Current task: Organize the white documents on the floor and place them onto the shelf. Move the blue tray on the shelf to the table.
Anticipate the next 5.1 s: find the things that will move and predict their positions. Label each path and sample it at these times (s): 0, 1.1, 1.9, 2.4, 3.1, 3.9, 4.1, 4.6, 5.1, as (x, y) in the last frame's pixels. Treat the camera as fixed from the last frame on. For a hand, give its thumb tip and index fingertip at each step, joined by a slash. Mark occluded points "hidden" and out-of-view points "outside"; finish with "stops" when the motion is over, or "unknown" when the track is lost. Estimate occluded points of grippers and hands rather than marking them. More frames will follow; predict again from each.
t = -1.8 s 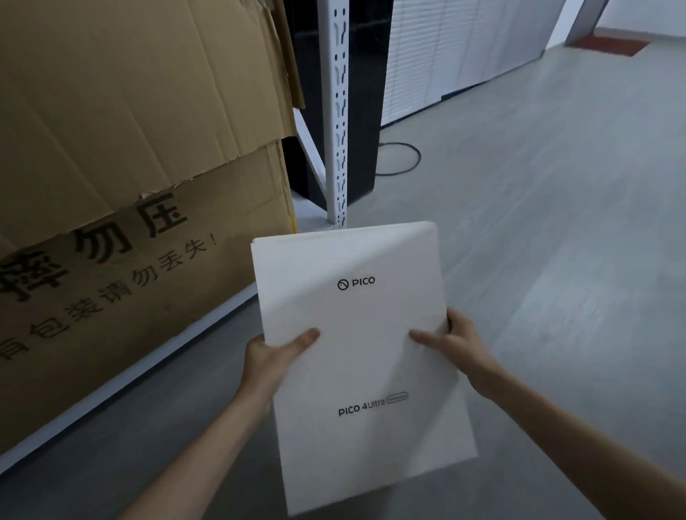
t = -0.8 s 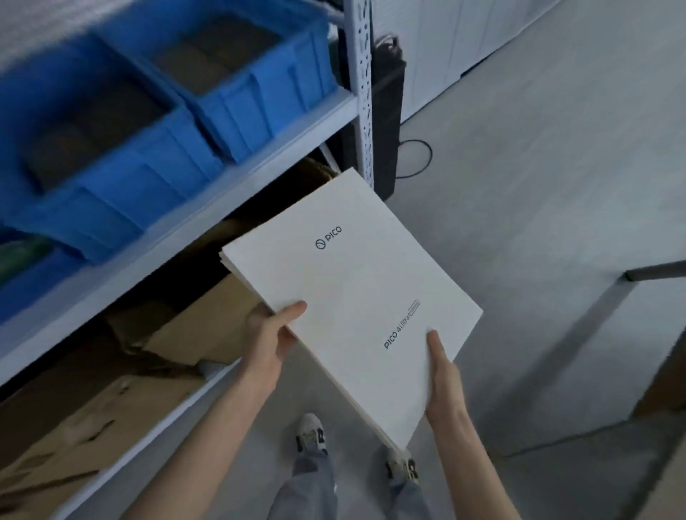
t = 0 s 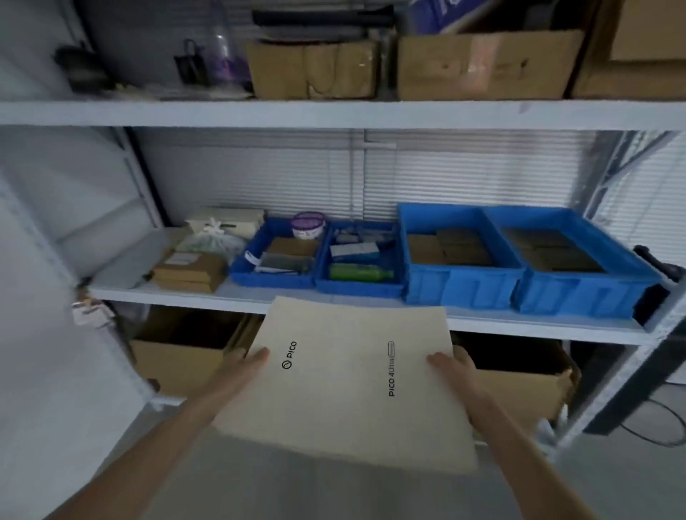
stack of white PICO documents: (352, 381) (179, 104) (253, 109) (254, 114) (237, 113) (230, 93) (230, 93) (230, 93) hidden
shallow blue tray with purple-lidded tubs: (281, 255) (281, 255) (281, 255) (281, 255) (281, 255) (281, 255) (281, 255) (287, 265) (274, 310)
left hand: (266, 351)/(265, 360) outside (125, 73)/(126, 83) (128, 70)/(130, 78) (126, 72)/(129, 87) (202, 207)/(200, 213) (221, 238)/(220, 241) (235, 258)/(238, 259) (251, 254)/(251, 256)
right hand: (426, 359)/(431, 359) (154, 50)/(172, 60) (221, 70)/(234, 70) (220, 69)/(231, 70) (185, 75)/(202, 81) (224, 217)/(226, 222) (242, 252)/(246, 257) (268, 274)/(266, 282) (259, 330)/(250, 330)

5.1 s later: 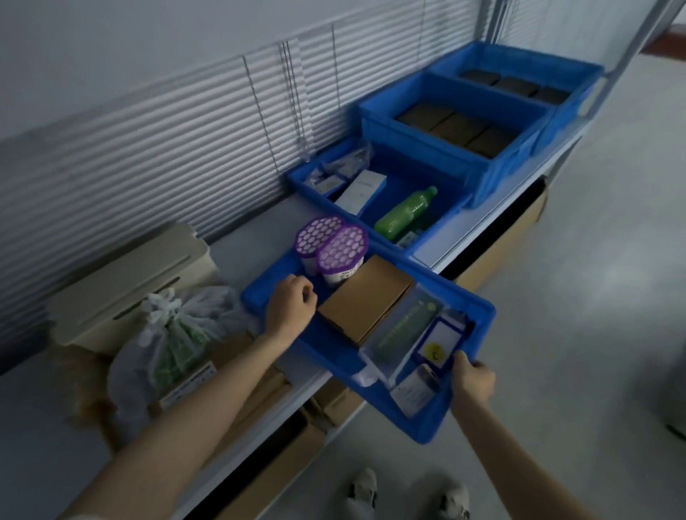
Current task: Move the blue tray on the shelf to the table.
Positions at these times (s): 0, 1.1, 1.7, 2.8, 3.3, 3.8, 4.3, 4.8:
shallow blue tray with purple-lidded tubs: (367, 327) (598, 467) outside hidden hidden hidden hidden hidden
left hand: (310, 289)/(309, 293) (509, 318)/(493, 313) outside unknown
right hand: (458, 358)/(454, 369) outside unknown

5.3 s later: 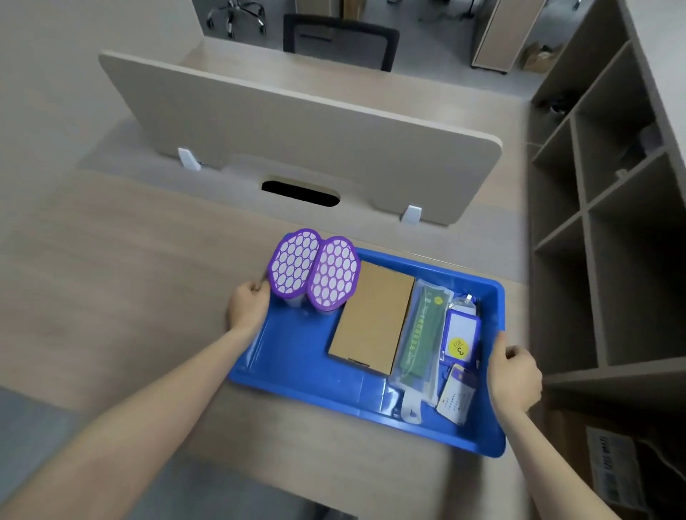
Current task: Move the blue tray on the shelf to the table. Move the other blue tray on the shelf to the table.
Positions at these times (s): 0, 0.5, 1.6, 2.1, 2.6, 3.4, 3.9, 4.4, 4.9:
left hand: (267, 282)/(259, 300) (68, 493)/(78, 502) outside outside outside outside outside outside outside
right hand: (504, 334)/(494, 363) (188, 420)/(186, 427) outside outside outside outside outside outside outside

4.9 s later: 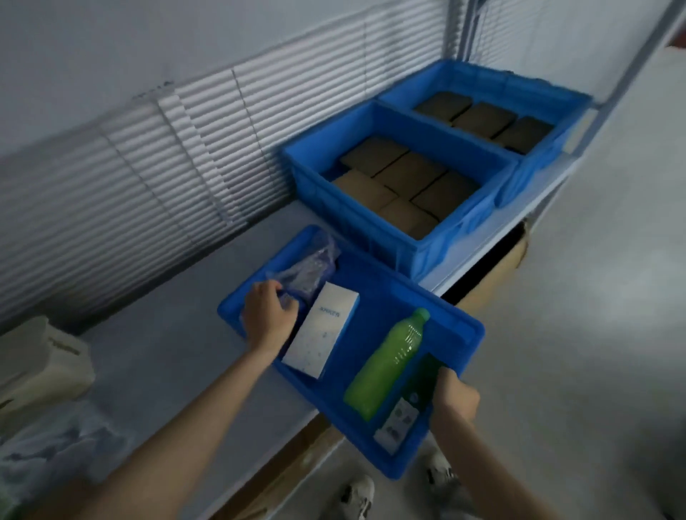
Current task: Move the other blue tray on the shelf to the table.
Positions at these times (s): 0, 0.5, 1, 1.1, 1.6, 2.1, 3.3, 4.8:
shallow blue tray with green bottle: (354, 343) (374, 380) outside outside hidden hidden hidden hidden
left hand: (291, 299)/(282, 295) (310, 289)/(296, 297) (502, 404)/(481, 420) (593, 459)/(557, 469) outside unknown
right hand: (442, 377)/(439, 387) (484, 445)/(482, 454) outside outside unknown

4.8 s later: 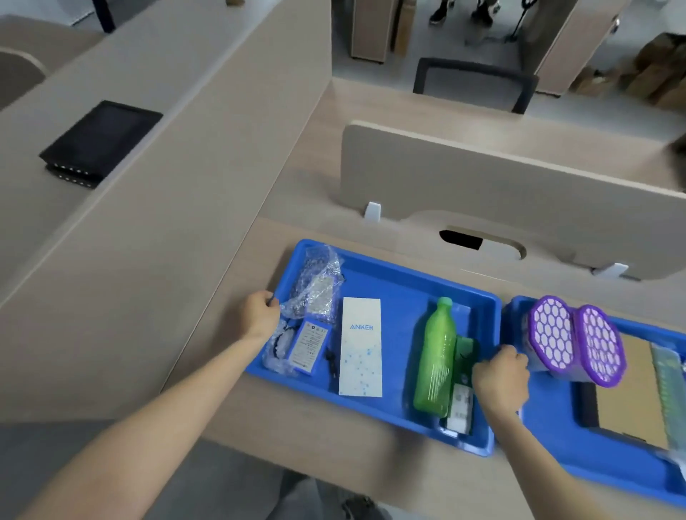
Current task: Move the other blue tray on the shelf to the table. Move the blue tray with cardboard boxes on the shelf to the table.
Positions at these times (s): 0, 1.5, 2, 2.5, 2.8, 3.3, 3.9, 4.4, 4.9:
left hand: (272, 305)/(278, 307) outside outside outside outside outside outside outside outside
right hand: (492, 372)/(498, 362) outside outside outside outside outside outside outside outside

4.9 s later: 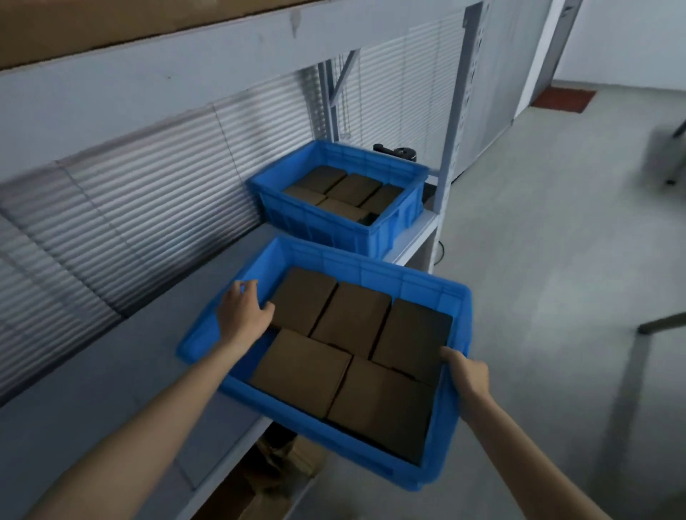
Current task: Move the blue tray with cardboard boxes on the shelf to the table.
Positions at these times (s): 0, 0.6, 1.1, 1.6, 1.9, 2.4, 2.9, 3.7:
deep blue tray with cardboard boxes: (338, 354) (362, 382) outside outside outside outside outside hidden
left hand: (269, 303)/(253, 286) (286, 291)/(266, 285) (540, 404)/(516, 389) outside outside outside outside outside
right hand: (438, 356)/(441, 364) (468, 420)/(474, 428) outside unknown

